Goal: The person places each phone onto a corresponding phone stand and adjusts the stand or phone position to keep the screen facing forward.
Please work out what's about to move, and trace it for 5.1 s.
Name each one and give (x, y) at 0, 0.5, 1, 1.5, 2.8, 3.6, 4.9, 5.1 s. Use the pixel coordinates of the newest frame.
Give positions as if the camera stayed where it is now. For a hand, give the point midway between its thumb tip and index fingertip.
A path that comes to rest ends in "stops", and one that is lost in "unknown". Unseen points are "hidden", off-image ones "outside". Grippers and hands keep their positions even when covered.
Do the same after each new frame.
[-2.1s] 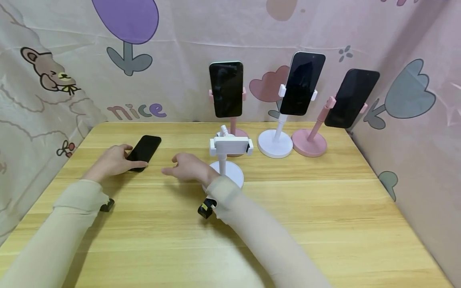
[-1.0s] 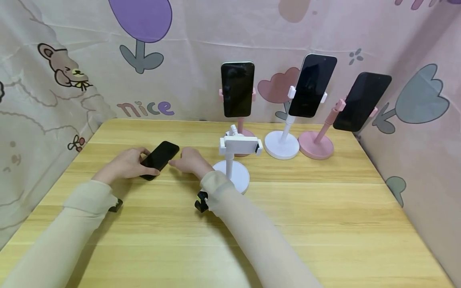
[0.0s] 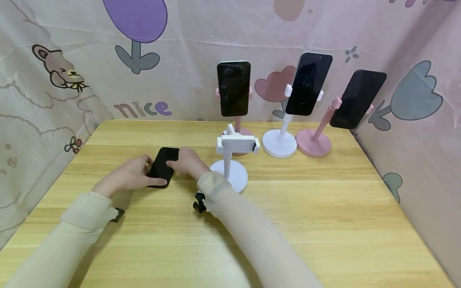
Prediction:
black smartphone: (163, 166) (167, 168) (171, 172) (171, 172) (168, 185) (173, 182) (177, 183) (180, 182)
left hand: (152, 176) (154, 182) (155, 188) (149, 193) (124, 184) (129, 181) (148, 168) (152, 164)
right hand: (166, 164) (166, 162) (165, 168) (159, 168) (153, 185) (159, 177) (163, 176) (165, 174)

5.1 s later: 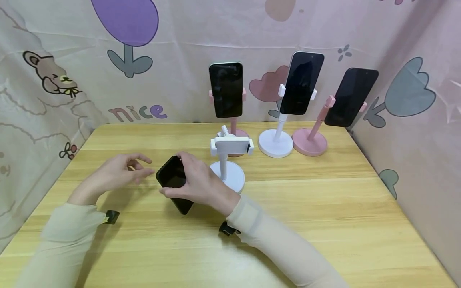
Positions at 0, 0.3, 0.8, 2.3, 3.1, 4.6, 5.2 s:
black smartphone: (176, 185) (176, 184) (177, 187) (220, 154) (246, 133) (252, 127) (263, 116)
left hand: (147, 168) (150, 162) (157, 159) (197, 154) (208, 150) (212, 149) (212, 150)
right hand: (161, 177) (160, 177) (160, 180) (212, 141) (246, 115) (260, 98) (274, 90)

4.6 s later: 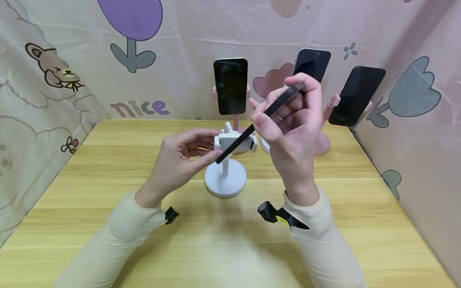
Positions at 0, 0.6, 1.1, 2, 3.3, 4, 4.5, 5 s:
black smartphone: (258, 124) (270, 112) (270, 112) (261, 115) (249, 114) (248, 113) (249, 113) (246, 118)
right hand: (267, 94) (282, 87) (282, 92) (261, 97) (245, 96) (240, 93) (242, 92) (237, 101)

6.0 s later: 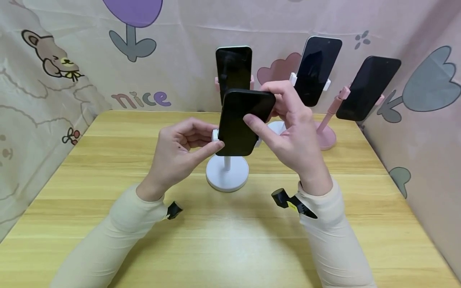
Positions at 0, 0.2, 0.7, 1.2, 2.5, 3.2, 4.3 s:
black smartphone: (243, 122) (241, 126) (239, 128) (239, 130) (237, 128) (237, 129) (219, 122)
white phone stand: (228, 162) (228, 162) (228, 162) (228, 162) (228, 164) (228, 164) (218, 159)
left hand: (214, 140) (213, 139) (211, 139) (212, 140) (209, 135) (215, 137) (205, 133)
right hand: (250, 105) (246, 110) (246, 111) (237, 135) (232, 133) (234, 134) (231, 147)

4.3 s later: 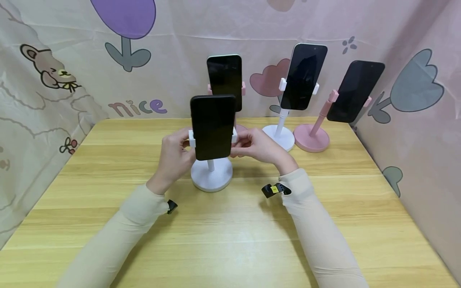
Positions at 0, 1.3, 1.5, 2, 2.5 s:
black smartphone: (213, 127) (140, 91) (136, 90) (137, 91) hidden
white phone stand: (211, 163) (156, 129) (154, 128) (154, 128) hidden
left hand: (199, 138) (132, 110) stops

